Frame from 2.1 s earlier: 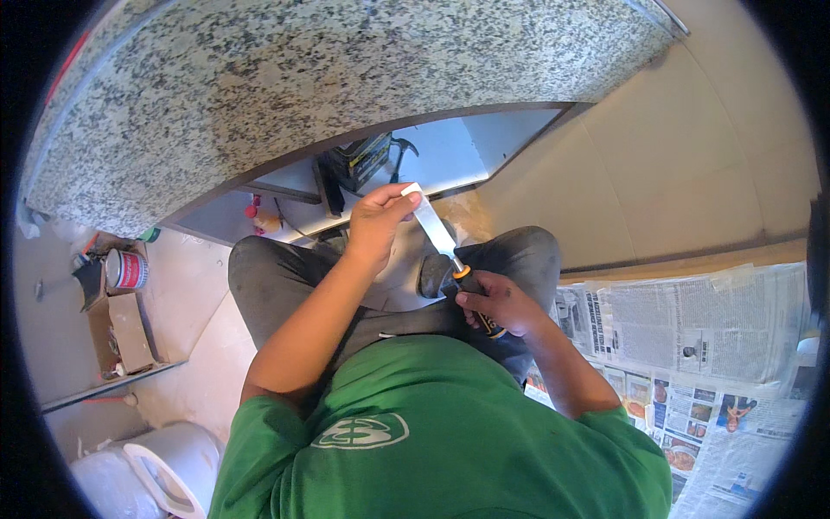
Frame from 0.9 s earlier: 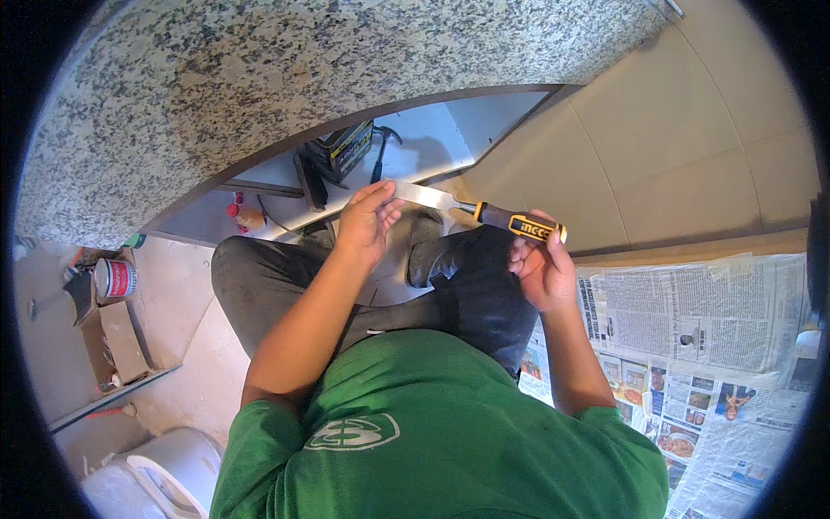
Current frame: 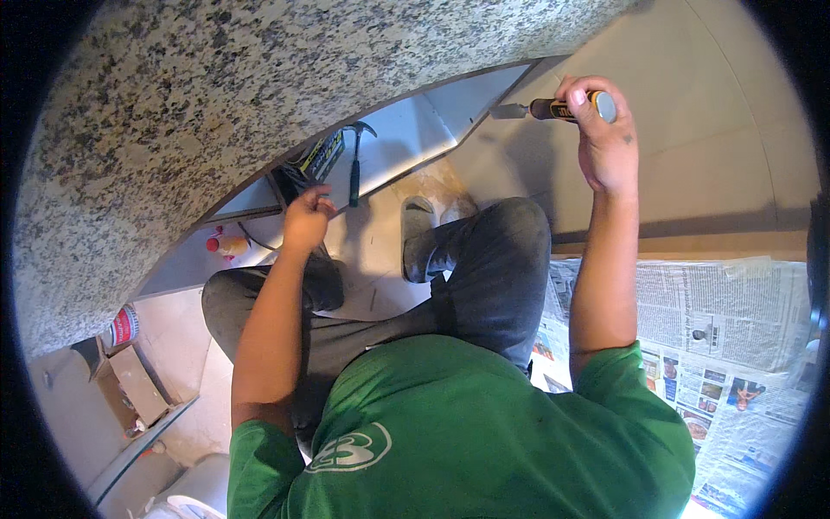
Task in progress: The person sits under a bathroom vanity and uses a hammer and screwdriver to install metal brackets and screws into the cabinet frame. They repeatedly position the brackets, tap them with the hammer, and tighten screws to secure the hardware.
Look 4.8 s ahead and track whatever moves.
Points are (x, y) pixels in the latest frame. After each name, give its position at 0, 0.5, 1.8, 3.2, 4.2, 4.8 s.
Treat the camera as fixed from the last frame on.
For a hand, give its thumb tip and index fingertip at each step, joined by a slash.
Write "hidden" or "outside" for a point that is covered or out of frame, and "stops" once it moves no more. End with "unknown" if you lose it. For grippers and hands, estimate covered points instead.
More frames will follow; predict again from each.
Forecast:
chisel with black and yellow handle: (545, 109) (546, 123) (465, 175) (545, 76) (544, 78) (533, 80)
left hand: (325, 205)/(328, 192) (343, 211)/(342, 200) (347, 217)/(340, 209) (352, 219)/(345, 215) (348, 221)/(347, 213) (343, 227)/(347, 213)
right hand: (569, 91)/(570, 89) (557, 90)/(570, 99) (506, 198)/(491, 173) (581, 73)/(564, 68) (577, 76)/(566, 72) (575, 81)/(553, 75)

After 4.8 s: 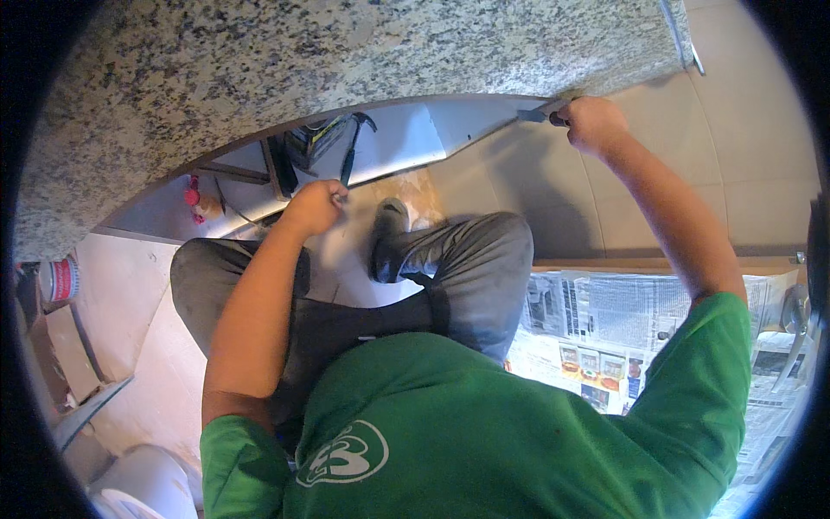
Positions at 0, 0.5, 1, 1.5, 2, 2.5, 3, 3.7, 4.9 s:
right hand: (586, 127)/(568, 118) (585, 128)/(572, 122) (588, 118)/(590, 114) (586, 118)/(585, 117) (588, 122)/(579, 119) (581, 120)/(578, 120) (583, 123)/(580, 120) (580, 126)/(577, 124) (579, 131)/(574, 128)

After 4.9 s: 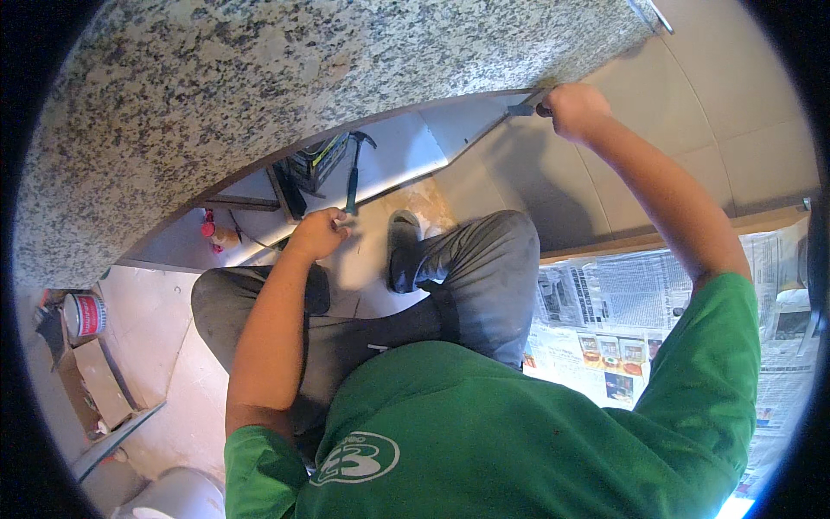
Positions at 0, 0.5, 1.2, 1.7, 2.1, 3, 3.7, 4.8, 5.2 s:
chisel with black and yellow handle: (538, 109) (535, 111) (532, 113) (536, 110) (532, 113) (535, 105) (513, 124) hidden hidden
left hand: (350, 233)/(341, 219) (349, 235)/(342, 220) (349, 239)/(339, 225) (350, 236)/(340, 221) (349, 237)/(341, 221) (353, 237)/(343, 220) (349, 237)/(340, 222) (486, 129)/(475, 127) (493, 122)/(483, 122)
right hand: (564, 115)/(558, 114) (559, 115)/(556, 112) (556, 119)/(550, 116) (557, 115)/(554, 114) (554, 117)/(550, 117) (556, 112)/(555, 109) (531, 134)/(532, 130) (389, 207)/(384, 201) (381, 210)/(373, 203)

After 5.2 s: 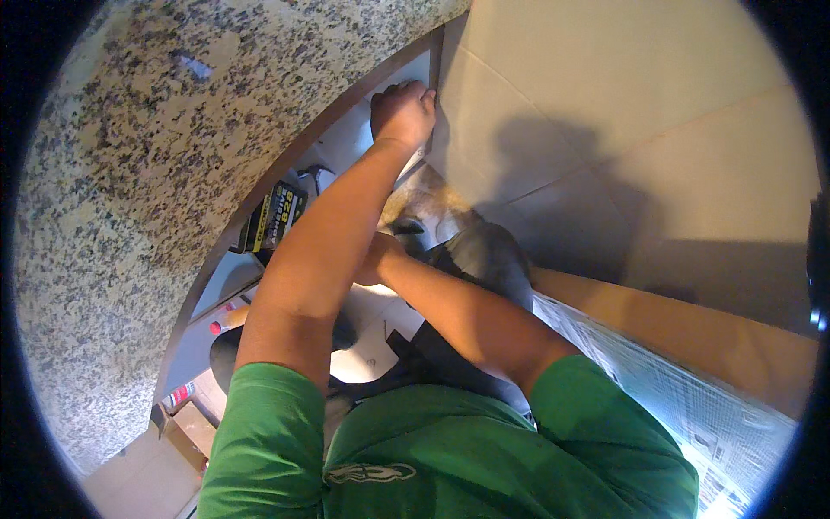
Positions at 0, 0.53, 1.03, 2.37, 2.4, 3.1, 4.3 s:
left hand: (431, 94)/(420, 99) (410, 97)/(407, 96) (426, 93)/(422, 95) (427, 122)/(417, 106) (428, 120)/(418, 105) (439, 102)/(426, 85) (361, 262)/(366, 260)
right hand: (342, 260)/(337, 249) (342, 261)/(346, 253) (332, 267)/(334, 246) (343, 280)/(342, 261) (343, 280)/(343, 261) (335, 271)/(328, 249) (402, 227)/(405, 208)

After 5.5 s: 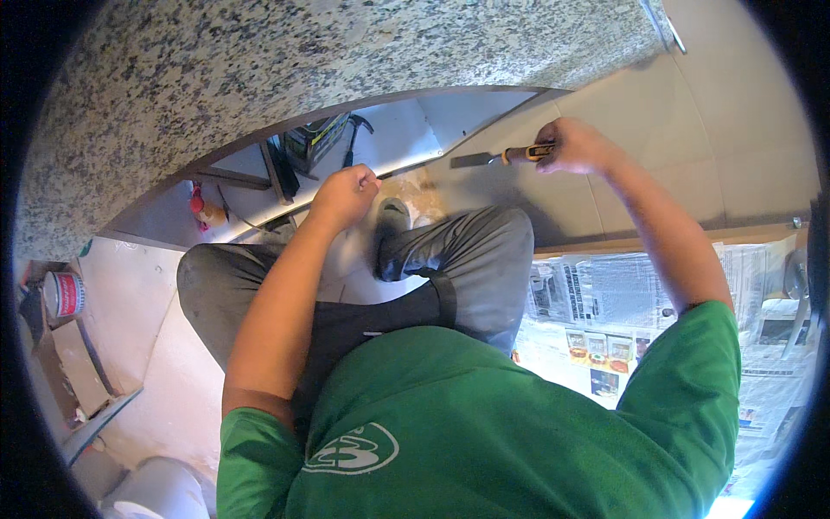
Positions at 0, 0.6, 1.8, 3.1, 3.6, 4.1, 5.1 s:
chisel with black and yellow handle: (506, 156) (545, 112) (543, 107) (540, 106) stops
left hand: (378, 184)/(370, 186) (381, 188)/(373, 190) (383, 194)/(376, 194) (382, 198)/(375, 198) (380, 199)/(372, 200) (380, 200)/(371, 201) (375, 205)/(371, 204)
right hand: (544, 168)/(545, 151) (577, 119)/(582, 109) (564, 111)/(570, 100) (562, 108)/(566, 96) (555, 110)/(565, 100) (563, 107)/(566, 93) (552, 111)/(563, 102)

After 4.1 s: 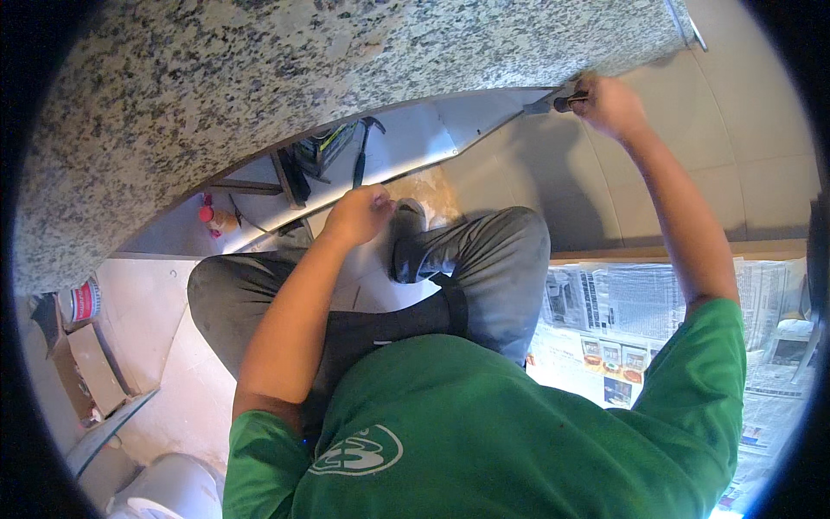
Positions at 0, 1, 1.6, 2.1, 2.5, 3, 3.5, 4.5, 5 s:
chisel with black and yellow handle: (556, 105) (551, 107) (546, 107) (545, 108) (549, 112) (552, 109) (549, 124) (548, 125) (542, 122)
left hand: (391, 205)/(382, 205) (387, 210)/(382, 208) (384, 209)/(378, 209) (384, 210)/(378, 209) (464, 189)/(461, 194) (538, 127)/(523, 117) (562, 117)/(574, 129) (570, 117)/(578, 124) (561, 115)/(570, 121)
right hand: (580, 105)/(583, 90) (569, 110)/(580, 100) (566, 108)/(574, 95) (562, 111)/(572, 102) (561, 112)/(571, 104) (561, 106)/(569, 102) (573, 131)/(575, 130) (576, 124)/(575, 126) (568, 122)/(569, 124)

